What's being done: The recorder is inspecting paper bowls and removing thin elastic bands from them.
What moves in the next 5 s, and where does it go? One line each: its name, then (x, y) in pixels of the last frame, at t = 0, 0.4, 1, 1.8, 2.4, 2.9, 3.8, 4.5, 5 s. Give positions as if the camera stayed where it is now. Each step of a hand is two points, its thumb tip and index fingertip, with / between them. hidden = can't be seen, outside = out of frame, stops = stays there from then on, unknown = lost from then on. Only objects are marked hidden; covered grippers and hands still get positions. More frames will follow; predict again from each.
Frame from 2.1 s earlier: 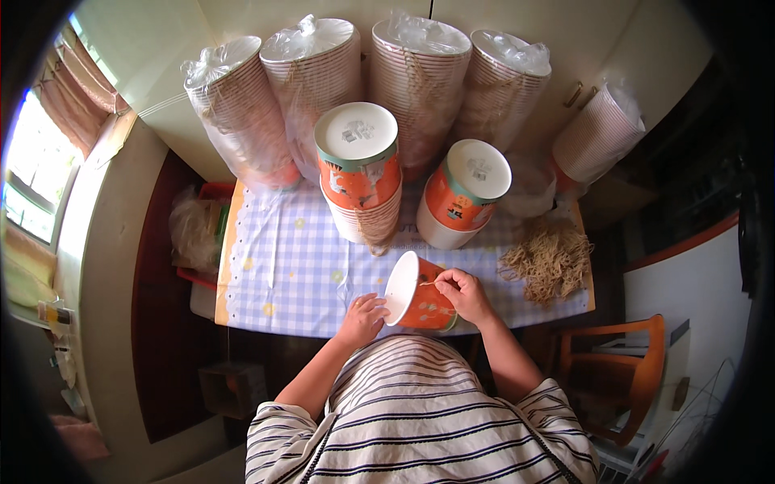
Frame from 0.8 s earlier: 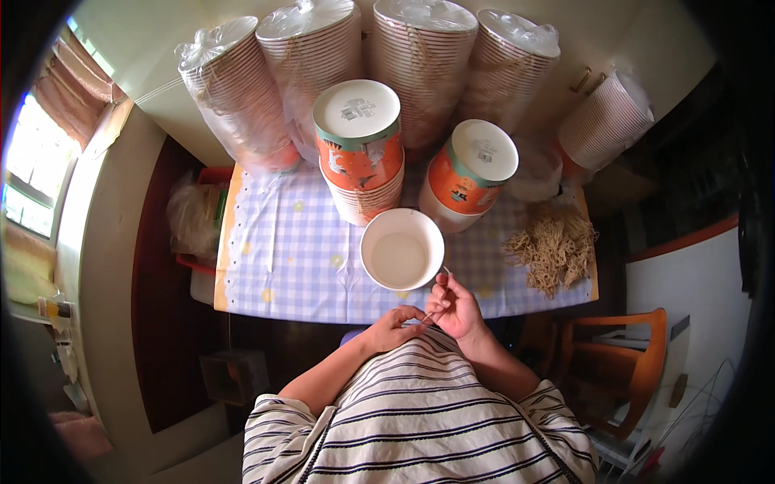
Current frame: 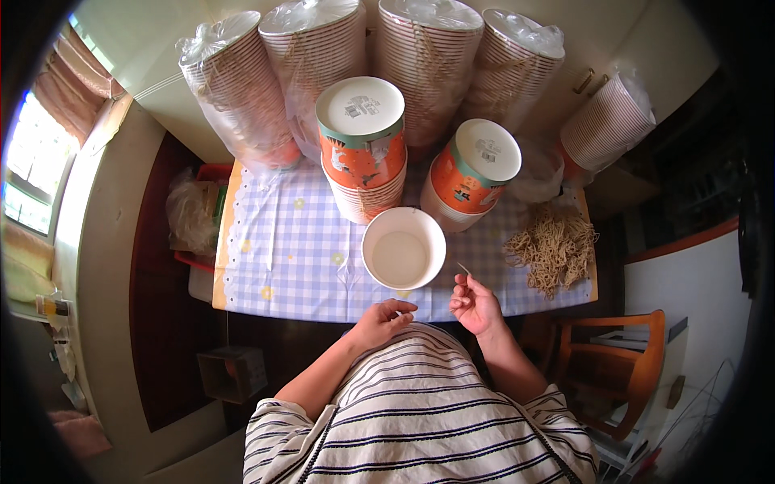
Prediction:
orange paper bowl with white interior: (403, 248) (403, 248) (403, 248) (403, 248) (403, 248) (403, 248) (404, 258) (405, 270) (414, 266)
thin beige string: (461, 273) (441, 306) (414, 317) (417, 311) (417, 316) (418, 318) (443, 257) (432, 277) (444, 273)
left hand: (412, 317)/(416, 314) (419, 321)/(421, 323) (416, 320)/(419, 328) (405, 304)/(415, 315) (412, 315)/(414, 320) (413, 319)/(412, 321) (384, 300)/(392, 293) (378, 298)/(380, 303) (377, 298)/(374, 305)
right hand: (470, 273)/(458, 278) (466, 266)/(455, 270) (448, 301)/(450, 276) (424, 309)/(423, 305) (423, 317)/(423, 312) (424, 320)/(425, 317) (439, 258)/(441, 255) (435, 284)/(439, 282) (446, 276)/(449, 273)

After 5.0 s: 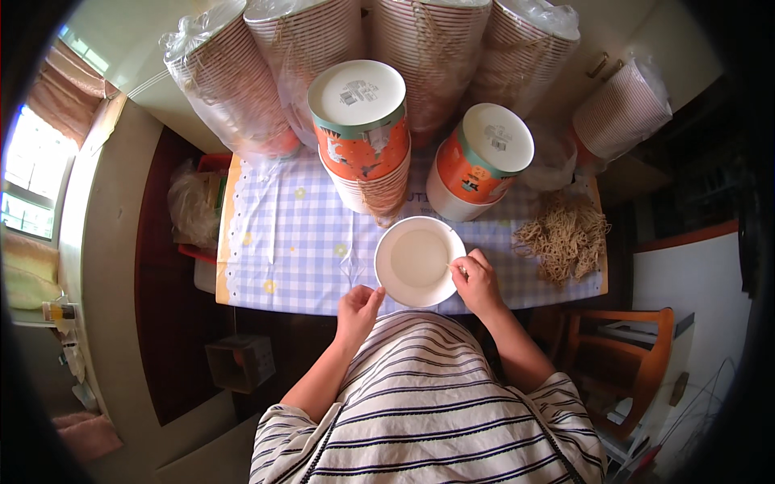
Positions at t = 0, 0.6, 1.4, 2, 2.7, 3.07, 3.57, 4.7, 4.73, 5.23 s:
thin beige string: (451, 266) (463, 258) (412, 277) (402, 283) (398, 289) (397, 291) (397, 291) (410, 290) stops
left hand: (381, 292)/(378, 299) outside outside (393, 299)/(388, 290) (391, 307)/(387, 301) (392, 307)/(388, 302) (392, 305)/(388, 298) (382, 310)/(383, 312) (382, 310)/(383, 313) (390, 288)/(395, 292)
right hand: (453, 269)/(456, 266) (469, 262)/(471, 258) (416, 278)/(416, 276) (407, 285)/(405, 281) (405, 289)/(403, 287) (404, 291)/(401, 288) (402, 289)/(401, 288) (412, 305)/(400, 279) (413, 304)/(401, 278) (426, 291)/(418, 282)

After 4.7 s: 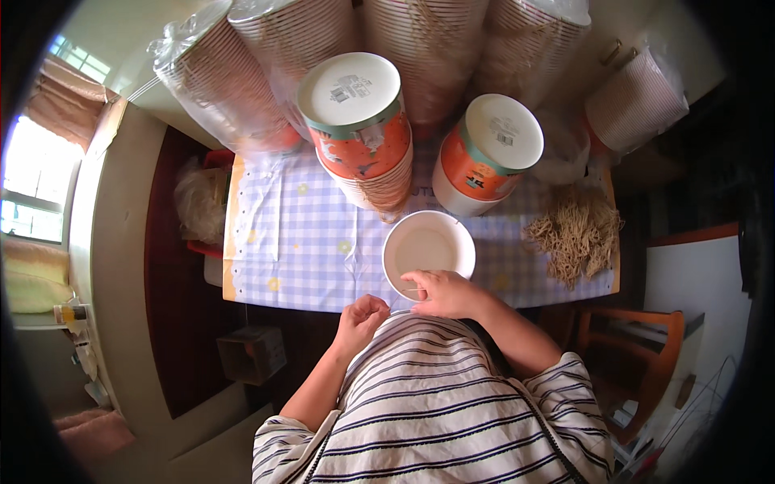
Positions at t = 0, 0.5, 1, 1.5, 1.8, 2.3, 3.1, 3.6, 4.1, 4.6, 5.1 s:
thin beige string: (413, 289) (416, 292) (405, 280) (433, 254) (437, 256) (423, 265) (420, 256) stops
left hand: (384, 310)/(385, 313) (391, 289)/(396, 292) (409, 293)/(412, 290) (396, 290)/(399, 290) (398, 295)/(398, 292) (394, 305)/(392, 303) (398, 306)/(396, 303) (401, 304)/(397, 303) stops
right hand: (415, 305)/(404, 277) (428, 292)/(420, 283) (403, 286)/(397, 281) (415, 293)/(414, 289) (409, 294)/(407, 290) (413, 312)/(413, 309) (411, 299)/(404, 299) stops

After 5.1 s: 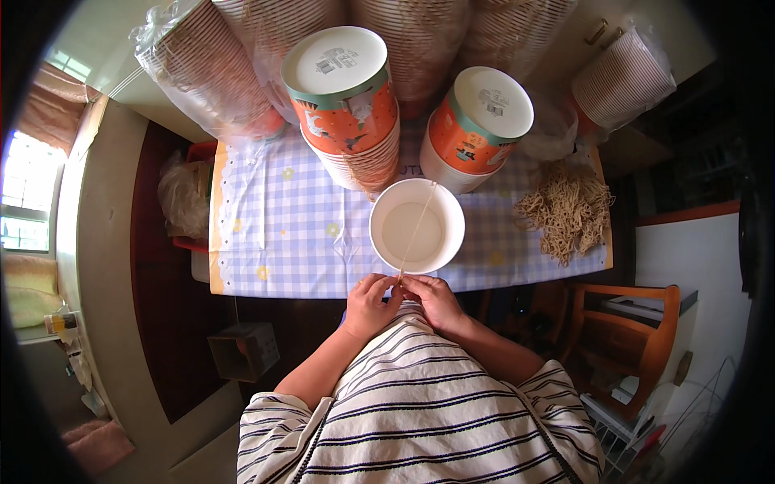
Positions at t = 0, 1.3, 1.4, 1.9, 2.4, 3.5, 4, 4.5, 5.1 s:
left hand: (396, 290)/(396, 279) (389, 283)/(390, 283) (390, 283)/(391, 282) (388, 281)/(389, 281) (389, 281)/(390, 281) (401, 284)/(396, 272) (393, 281)/(391, 281) (390, 278)/(392, 278) (385, 275)/(389, 275)

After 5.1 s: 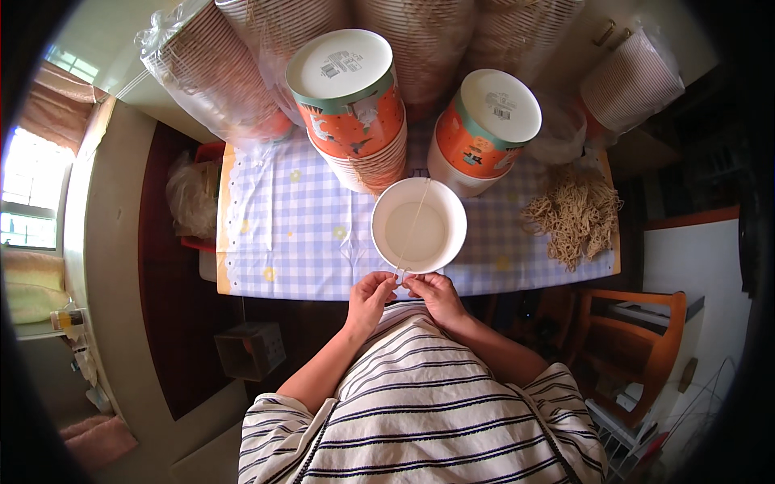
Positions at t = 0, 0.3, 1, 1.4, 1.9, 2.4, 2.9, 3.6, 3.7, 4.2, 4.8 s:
left hand: (391, 278)/(395, 278) (390, 289)/(389, 279) (403, 288)/(401, 279) (402, 289)/(399, 284) (397, 290)/(395, 285) (395, 289)/(394, 286) (397, 291)/(395, 288) (397, 297)/(398, 289) (397, 298)/(398, 290) (395, 299)/(398, 290) (396, 305)/(399, 298)
right hand: (408, 279)/(403, 281) (410, 279)/(404, 279) (412, 280)/(403, 280) (410, 279)/(403, 281) (410, 278)/(403, 279) (410, 276)/(403, 278) (412, 277)/(406, 277) (415, 296)/(415, 284) (412, 295)/(408, 285) (409, 293)/(410, 288) (415, 289)/(413, 283)

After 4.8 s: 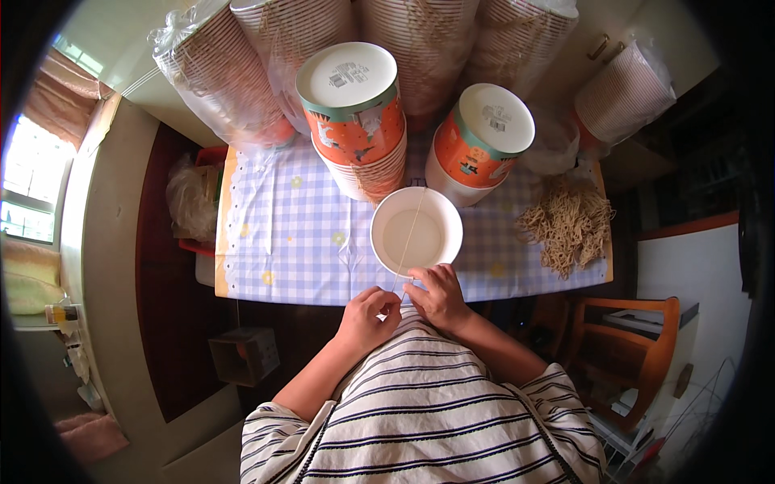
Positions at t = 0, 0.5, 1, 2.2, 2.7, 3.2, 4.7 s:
orange paper bowl with white interior: (415, 232) (416, 231) (416, 232) (391, 245) (394, 254) (392, 258) (398, 261)
thin beige string: (408, 241) (409, 241) (419, 248) (419, 287) (421, 279) (415, 284) (410, 284)
left hand: (394, 309)/(397, 302) (395, 313)/(398, 307) (390, 294)/(394, 268) (396, 298)/(410, 286) (399, 298)/(407, 285) (400, 299)/(403, 281) (399, 289)/(402, 278)
right hand: (412, 293)/(410, 288) (415, 286)/(412, 280) (417, 285)/(416, 280) (440, 266)/(439, 265) (431, 283)/(434, 274) (428, 289)/(431, 285) (425, 284)/(427, 283)

